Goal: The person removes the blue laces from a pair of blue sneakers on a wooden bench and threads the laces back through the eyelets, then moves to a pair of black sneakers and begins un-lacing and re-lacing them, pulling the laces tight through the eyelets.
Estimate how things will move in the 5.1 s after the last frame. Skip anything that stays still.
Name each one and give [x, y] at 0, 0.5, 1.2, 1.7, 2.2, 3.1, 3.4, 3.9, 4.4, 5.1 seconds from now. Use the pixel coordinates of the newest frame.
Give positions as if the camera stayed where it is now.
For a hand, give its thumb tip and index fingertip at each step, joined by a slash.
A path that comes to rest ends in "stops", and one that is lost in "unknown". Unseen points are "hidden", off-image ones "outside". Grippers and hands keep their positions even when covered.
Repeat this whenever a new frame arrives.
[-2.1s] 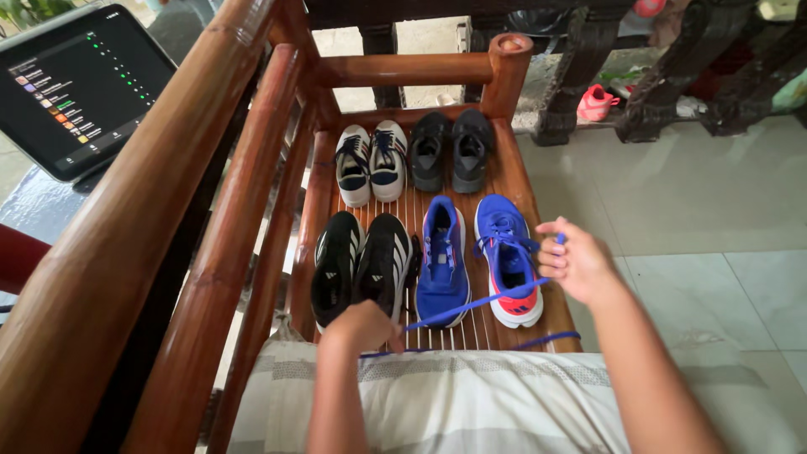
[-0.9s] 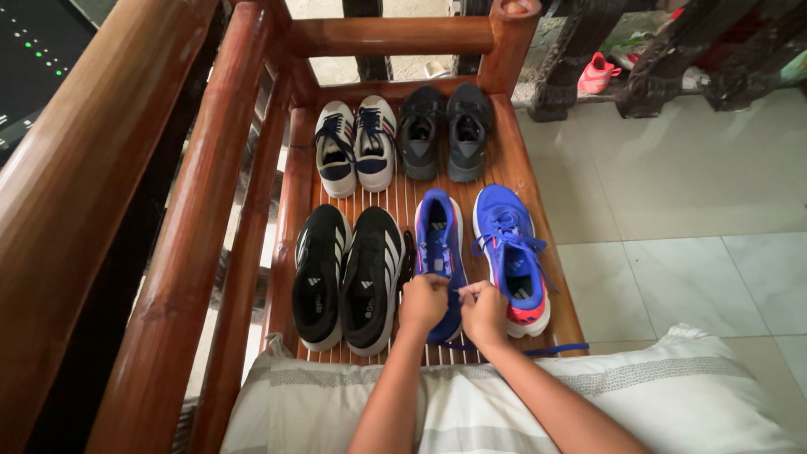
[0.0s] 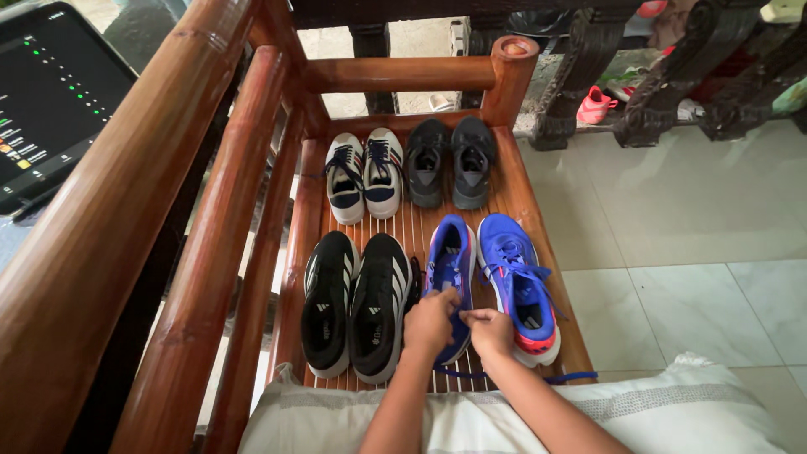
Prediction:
blue sneaker: [450, 284] [442, 290] [445, 301] [448, 298] [452, 301] [452, 300] [455, 305] [453, 299] [442, 310] [442, 310]
blue shoelace: [456, 372] [455, 305] [451, 291] [464, 249] [481, 188] [460, 295] [460, 214] [523, 351] [506, 330] [411, 349]
left hand: [442, 323]/[454, 303] [447, 317]/[458, 306] [446, 278]/[454, 260] unknown
right hand: [458, 307]/[459, 308] [454, 281]/[469, 286] [458, 303]/[457, 282] [462, 305]/[457, 278] [463, 311]/[464, 280] [462, 311]/[463, 281] [462, 300]/[469, 271] [596, 344]/[535, 299] [528, 336]/[513, 300] [514, 319]/[514, 309]

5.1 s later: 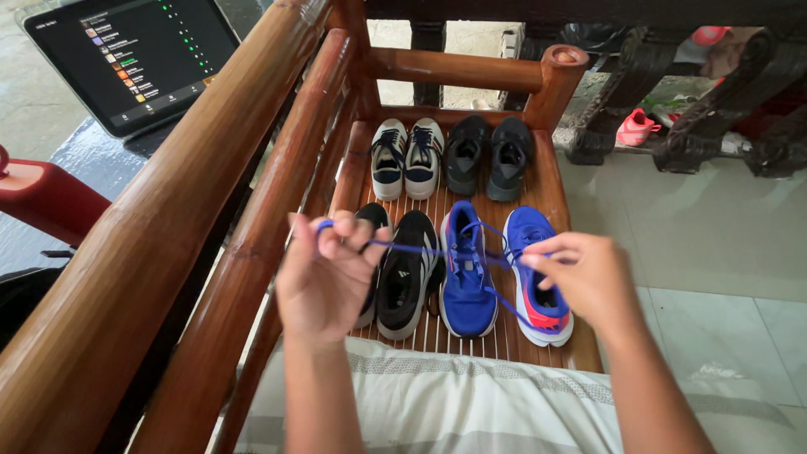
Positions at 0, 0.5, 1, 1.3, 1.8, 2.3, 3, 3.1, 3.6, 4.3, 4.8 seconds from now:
blue sneaker: [467, 271] [467, 271] [455, 254] [459, 254] [461, 255] [461, 254] [475, 246] [469, 250] [465, 258] stops
blue shoelace: [441, 252] [464, 257] [459, 246] [465, 251] [465, 256] [462, 254] [489, 226] [483, 228] [478, 272] [477, 277] [468, 261]
left hand: [289, 210]/[327, 249] [418, 256]/[411, 236] [443, 280]/[439, 279] [445, 276]/[442, 276] [451, 277]/[450, 278] [445, 274]/[436, 264] [466, 306]/[462, 253] [466, 306]/[461, 257] [458, 306]/[451, 260] [453, 269]/[447, 249] [465, 255]/[462, 269]
right hand: [530, 260]/[531, 255] [470, 295]/[475, 278] [450, 271]/[450, 267] [454, 272]/[454, 269] [457, 276]/[456, 273] [461, 277]/[456, 268] [475, 272]/[469, 256] [472, 274]/[467, 257] [501, 269]/[502, 250] [491, 281]/[486, 283] [467, 281]/[473, 265]

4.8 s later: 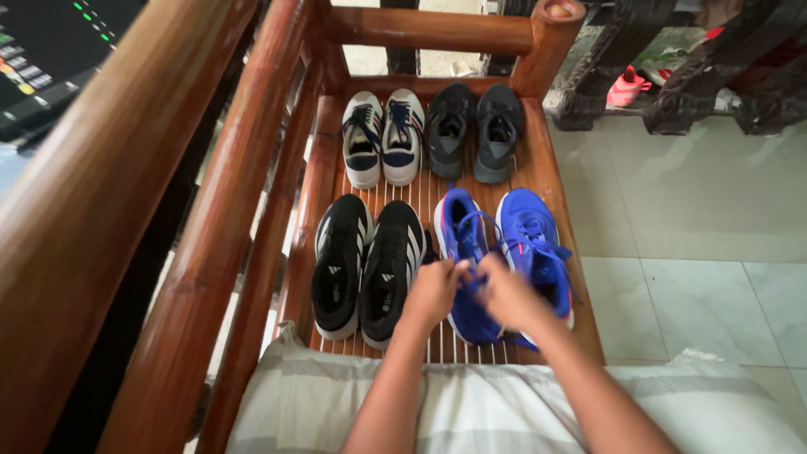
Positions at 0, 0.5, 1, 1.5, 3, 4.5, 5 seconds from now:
blue sneaker: [468, 262] [471, 266] [474, 259] [474, 259] [474, 259] [485, 260] [472, 249]
blue shoelace: [469, 265] [458, 235] [425, 245] [399, 285] [536, 367] [484, 230] [513, 188]
left hand: [467, 261]/[463, 276] [442, 166]/[449, 201] [393, 94]/[405, 164] [318, 185]/[345, 222] [525, 264]/[542, 240] outside/[531, 36] unknown
right hand: [469, 288]/[475, 268] [454, 326]/[474, 289] [478, 238]/[495, 245] [488, 195]/[489, 193] [564, 263]/[563, 281] [484, 338]/[481, 310] [483, 344]/[477, 310]

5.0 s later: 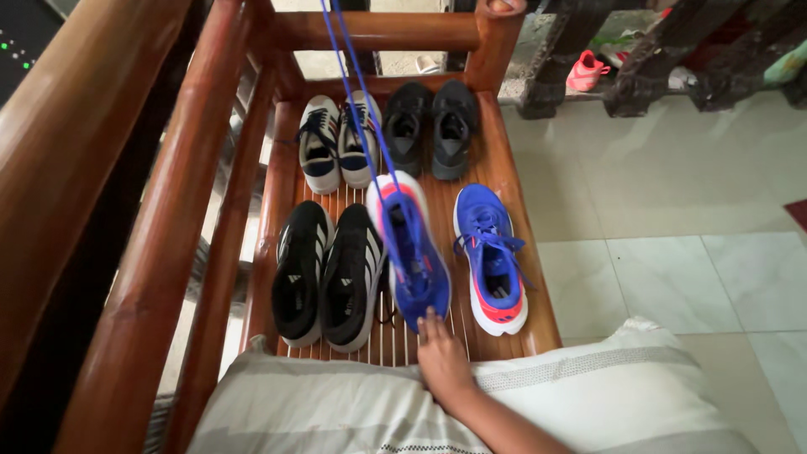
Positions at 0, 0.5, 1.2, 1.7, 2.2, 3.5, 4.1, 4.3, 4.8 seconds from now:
blue sneaker: [411, 253] [412, 264] [408, 269] [397, 278] [397, 278] [409, 269] stops
blue shoelace: [406, 209] [436, 176] [426, 245] [528, 278] [521, 311] [424, 288] [420, 292] [427, 297] [350, 282]
right hand: [429, 341]/[423, 310] [417, 339]/[414, 333] [430, 250]/[434, 251] [679, 182]/[658, 174] [607, 215]/[586, 188] [413, 289]/[413, 284] [411, 288]/[410, 283] [416, 276]/[412, 273] [426, 279]/[423, 272]

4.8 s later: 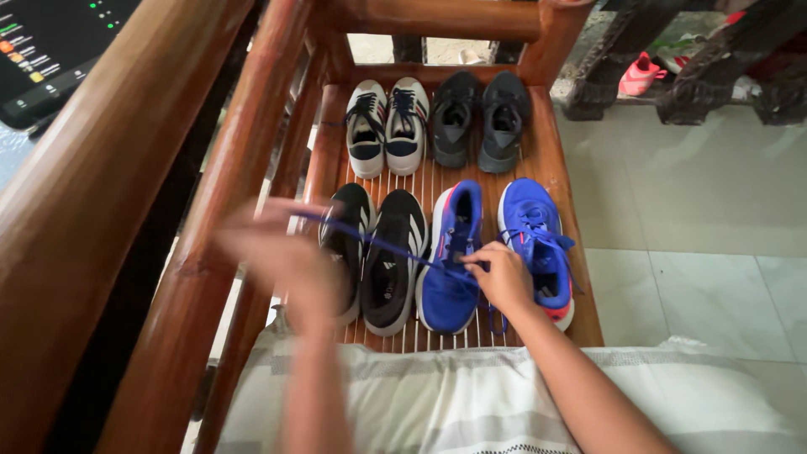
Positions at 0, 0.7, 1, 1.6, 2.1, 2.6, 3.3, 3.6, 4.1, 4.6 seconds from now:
blue shoelace: [410, 256] [435, 268] [431, 242] [433, 269] [432, 289] [467, 274] [443, 284] [458, 270] [469, 276] [449, 273]
left hand: [288, 216]/[273, 210] [410, 260]/[416, 258] [363, 199]/[368, 204] [431, 267]/[422, 260] [425, 267]/[435, 268] [428, 278]/[423, 285] [430, 281]/[425, 286] [431, 281]/[426, 286] [435, 279]/[433, 284] [427, 281]/[423, 285]
right hand: [469, 268]/[467, 261] [467, 268]/[464, 263] [475, 267]/[471, 265] [452, 281]/[473, 268] [454, 301]/[475, 270] [516, 248]/[521, 248] [451, 267]/[463, 253] [484, 237]/[495, 223] [507, 221]/[498, 233] [477, 234]/[486, 201]

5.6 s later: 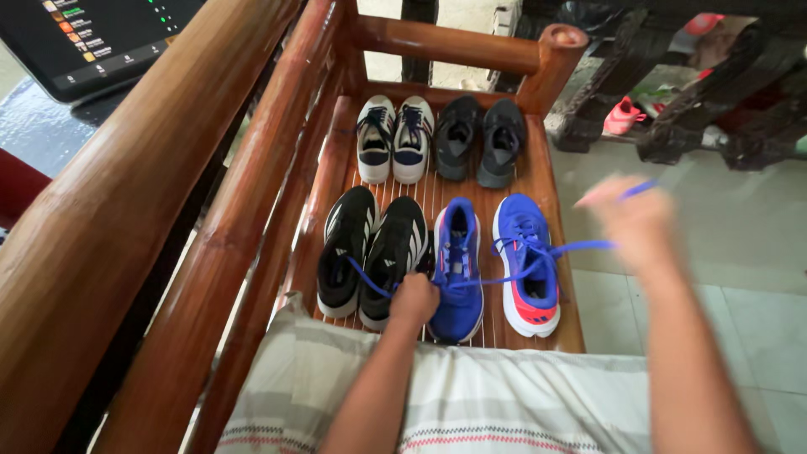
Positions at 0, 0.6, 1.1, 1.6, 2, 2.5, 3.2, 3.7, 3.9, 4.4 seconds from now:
blue shoelace: [498, 280] [459, 278] [481, 236] [456, 292] [460, 277] [400, 290] [402, 295] [403, 299] [400, 299] [458, 292]
left hand: [430, 283]/[427, 285] [439, 268]/[421, 248] [421, 224]/[432, 231] [446, 234]/[455, 224] [460, 264]/[458, 261] [462, 273]/[464, 276] [463, 287]/[468, 286] [468, 283]/[464, 278] stops
right hand: [597, 198]/[592, 206] [466, 247]/[463, 231] [558, 240]/[563, 256] [478, 259]/[484, 270] [460, 266]/[474, 269] [471, 268]/[480, 264] [473, 269]/[485, 280] [486, 273]/[489, 277] [474, 299]/[479, 300] [470, 293]/[472, 300]

